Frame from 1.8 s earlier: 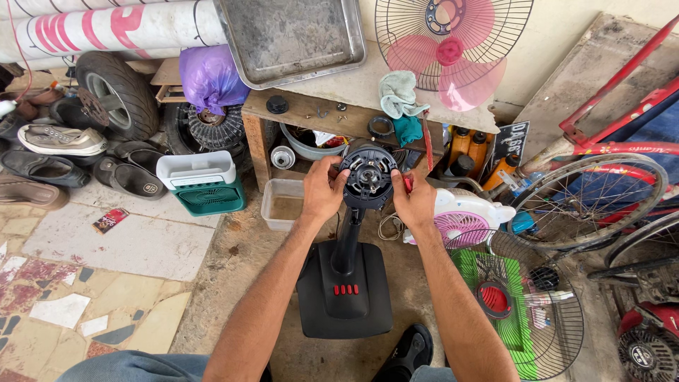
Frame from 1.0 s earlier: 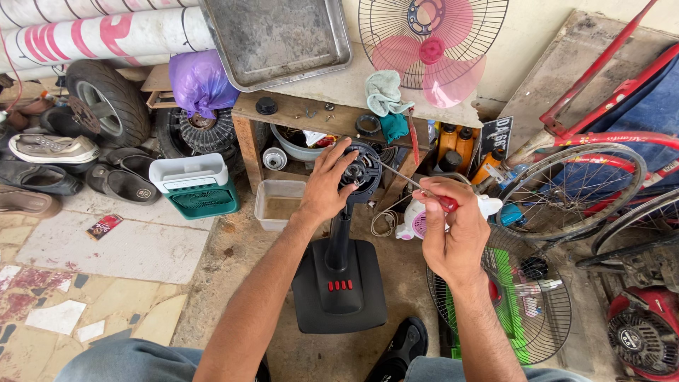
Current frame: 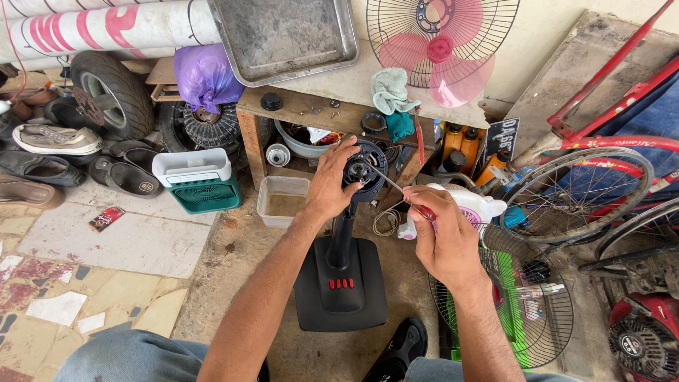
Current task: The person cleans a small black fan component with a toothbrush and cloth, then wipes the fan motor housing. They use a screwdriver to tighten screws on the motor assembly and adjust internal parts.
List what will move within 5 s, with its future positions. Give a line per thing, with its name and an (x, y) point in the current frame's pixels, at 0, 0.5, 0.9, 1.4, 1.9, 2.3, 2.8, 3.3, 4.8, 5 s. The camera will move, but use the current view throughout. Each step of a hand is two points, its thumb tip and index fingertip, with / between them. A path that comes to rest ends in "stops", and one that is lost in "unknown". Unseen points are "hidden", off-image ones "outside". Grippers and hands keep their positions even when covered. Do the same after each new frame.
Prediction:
red-handled screwdriver: (401, 190) (405, 189) (388, 196) (378, 201) (382, 195) (388, 189) (392, 195) stops
right hand: (413, 210)/(418, 197) (422, 212)/(422, 192) (382, 218)/(389, 204) (378, 220)/(375, 213) (392, 222)/(374, 214) (388, 200)/(403, 201) (395, 212)/(422, 212) (399, 210)/(426, 215) (393, 221)/(413, 206) (392, 211)/(419, 215)

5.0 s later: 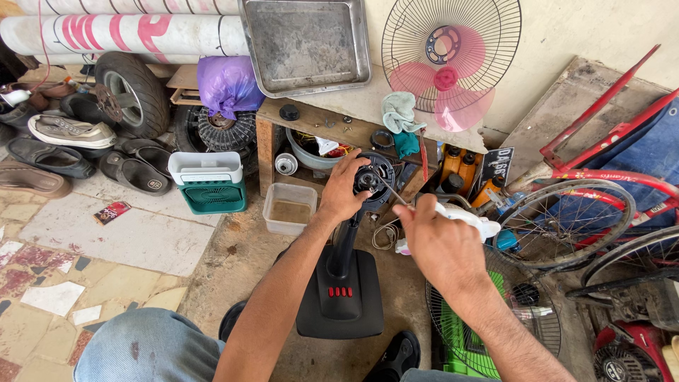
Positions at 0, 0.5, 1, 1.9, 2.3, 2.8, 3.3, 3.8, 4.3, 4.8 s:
red-handled screwdriver: (403, 202) (405, 201) (401, 200) (401, 202) (456, 169) (407, 128) (395, 129) stops
black fan stand with motor: (346, 232) (346, 233) (346, 232) (347, 233) (349, 233) (355, 223) stops
left hand: (369, 196)/(367, 162) (369, 197)/(368, 162) (369, 197)/(367, 162) (369, 197)/(368, 162) (369, 197)/(367, 159) (367, 199)/(364, 154) (368, 200)/(364, 153) (355, 189)/(355, 159) (321, 135)/(317, 132) (320, 135)/(312, 127)
right hand: (401, 214)/(425, 218) (402, 214)/(428, 216) (394, 214)/(420, 212) (398, 207)/(417, 212) (465, 182)/(466, 172) (412, 150)/(417, 135) (403, 152)/(407, 139) (384, 154)/(385, 143) (376, 166)/(374, 155) (375, 166)/(374, 155)

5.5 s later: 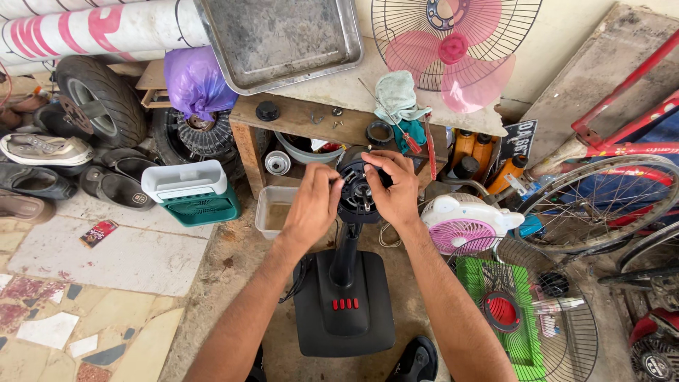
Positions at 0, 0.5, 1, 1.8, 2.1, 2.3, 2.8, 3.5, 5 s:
red-handled screwdriver: (392, 119) (392, 119) (392, 119) (392, 119) (392, 119) (392, 119) (392, 119) (388, 121) (401, 260)
small metal screw: (343, 179) (347, 187) (350, 190) (350, 190) (350, 189) (351, 189) (350, 192) (348, 189) (350, 199)
left hand: (341, 183)/(333, 176) (338, 201)/(339, 194) (339, 199)/(342, 192) (345, 202)/(348, 191) (346, 199)/(347, 190) (348, 200)/(348, 189) (349, 199)/(345, 189) (344, 196)/(346, 188) (347, 192)/(345, 184)
right hand: (369, 168)/(365, 155) (369, 167)/(365, 155) (369, 168)/(366, 156) (371, 170)/(366, 156) (371, 170)/(366, 155) (371, 170)/(366, 155) (372, 171)/(367, 156) (399, 155)/(401, 142) (415, 280)/(425, 273)

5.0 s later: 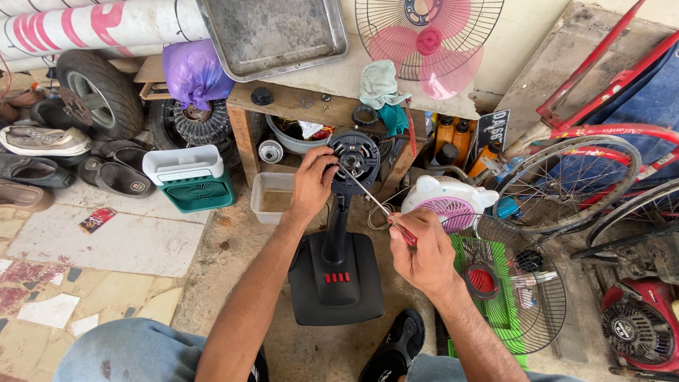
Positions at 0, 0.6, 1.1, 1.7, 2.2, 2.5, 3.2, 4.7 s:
red-handled screwdriver: (383, 209) (376, 208) (357, 213) (340, 214) (353, 207) (349, 198) (351, 204) (370, 204)
left hand: (336, 167)/(335, 159) (334, 169)/(334, 161) (335, 169)/(335, 162) (336, 174)/(333, 160) (336, 175)/(327, 157) (337, 177)/(330, 158) (341, 181)/(329, 154) (341, 183)/(330, 156)
right hand: (395, 227)/(402, 217) (388, 223)/(395, 213) (362, 234)/(364, 223) (345, 240)/(331, 239) (354, 223)/(347, 220) (363, 225)/(354, 212) (357, 227)/(358, 214) (376, 219)/(397, 222)

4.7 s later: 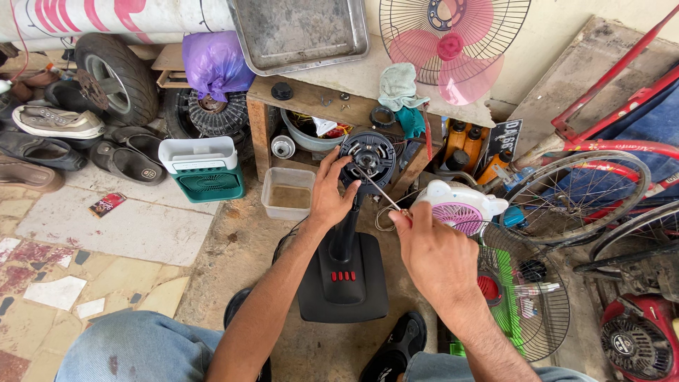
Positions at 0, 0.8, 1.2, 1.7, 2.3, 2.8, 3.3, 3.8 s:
red-handled screwdriver: (395, 206) (386, 208) (386, 208) (384, 207) (377, 209) (378, 208) (386, 207) (390, 199)
right hand: (398, 221)/(419, 225) (382, 225)/(404, 225) (389, 225)/(406, 220) (384, 222)/(404, 219) (375, 225)/(394, 226) (379, 226)/(394, 222) (388, 221)/(405, 217) (395, 207)/(418, 218)

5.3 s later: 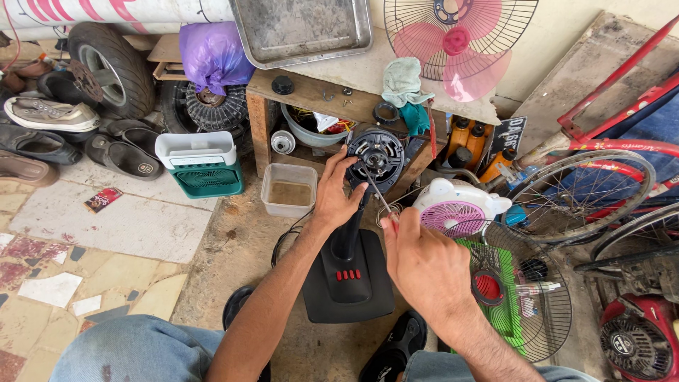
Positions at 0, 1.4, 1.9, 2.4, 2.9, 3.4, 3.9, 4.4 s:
red-handled screwdriver: (387, 207) (395, 204) (384, 206) (403, 211) (460, 159) (414, 102) (399, 102) (395, 96)
left hand: (364, 185)/(355, 157) (364, 185)/(352, 154) (364, 186)/(352, 154) (362, 185)/(351, 153) (355, 178)/(341, 148) (356, 145)/(349, 132) (352, 109)/(353, 103) (342, 114)/(345, 109)
right hand: (387, 226)/(406, 230) (396, 224)/(416, 215) (382, 231)/(402, 233) (407, 226)/(421, 224) (479, 191)/(482, 172) (421, 126)/(425, 109) (408, 123)/(410, 112) (412, 123)/(417, 104)

